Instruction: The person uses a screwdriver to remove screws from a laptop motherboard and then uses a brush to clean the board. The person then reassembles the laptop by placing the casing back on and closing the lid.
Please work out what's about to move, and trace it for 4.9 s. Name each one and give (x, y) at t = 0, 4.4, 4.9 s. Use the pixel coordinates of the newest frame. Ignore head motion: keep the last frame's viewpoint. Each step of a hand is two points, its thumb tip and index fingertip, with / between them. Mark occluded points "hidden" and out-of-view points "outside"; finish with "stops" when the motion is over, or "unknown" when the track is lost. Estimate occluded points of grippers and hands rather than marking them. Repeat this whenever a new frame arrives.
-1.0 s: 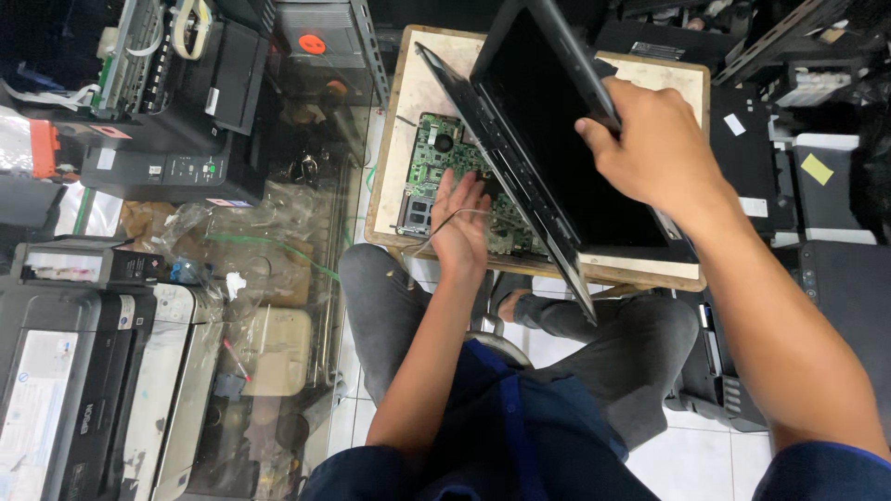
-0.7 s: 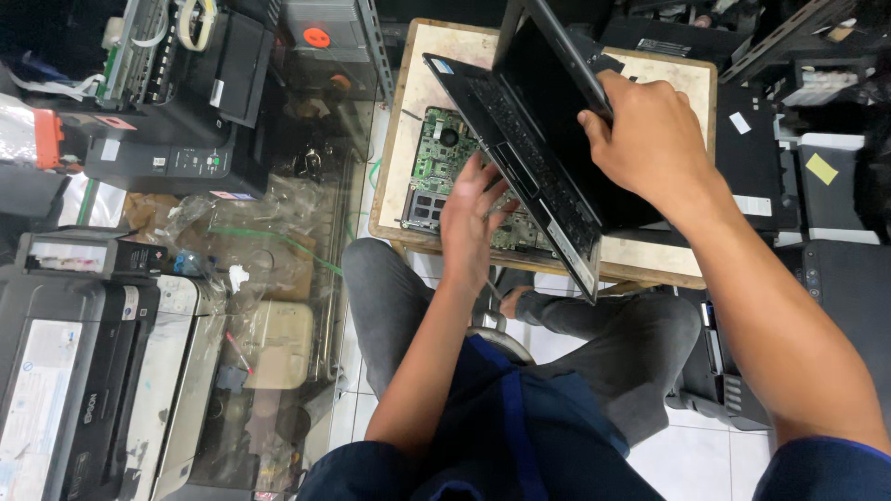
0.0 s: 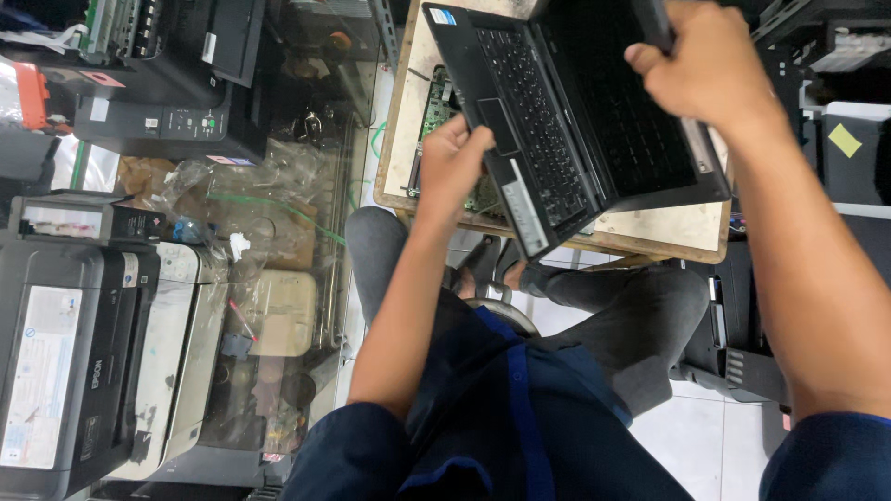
green laptop motherboard: (443, 118) (478, 165) (463, 158)
left hand: (491, 138)/(501, 118) (435, 145)/(438, 153) (427, 183)/(426, 179)

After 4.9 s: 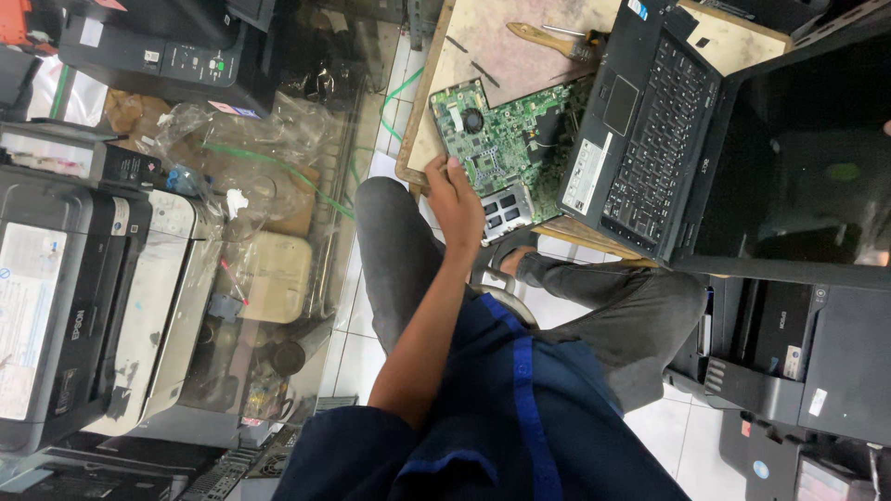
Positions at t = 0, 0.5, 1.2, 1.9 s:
black laptop: hidden (687, 183) (654, 177) (577, 143)
green laptop motherboard: (508, 146) (514, 187) (521, 241) (531, 245)
left hand: (451, 165)/(449, 160) (483, 234)/(482, 239) (496, 188)/(485, 179) (508, 174)/(503, 194)

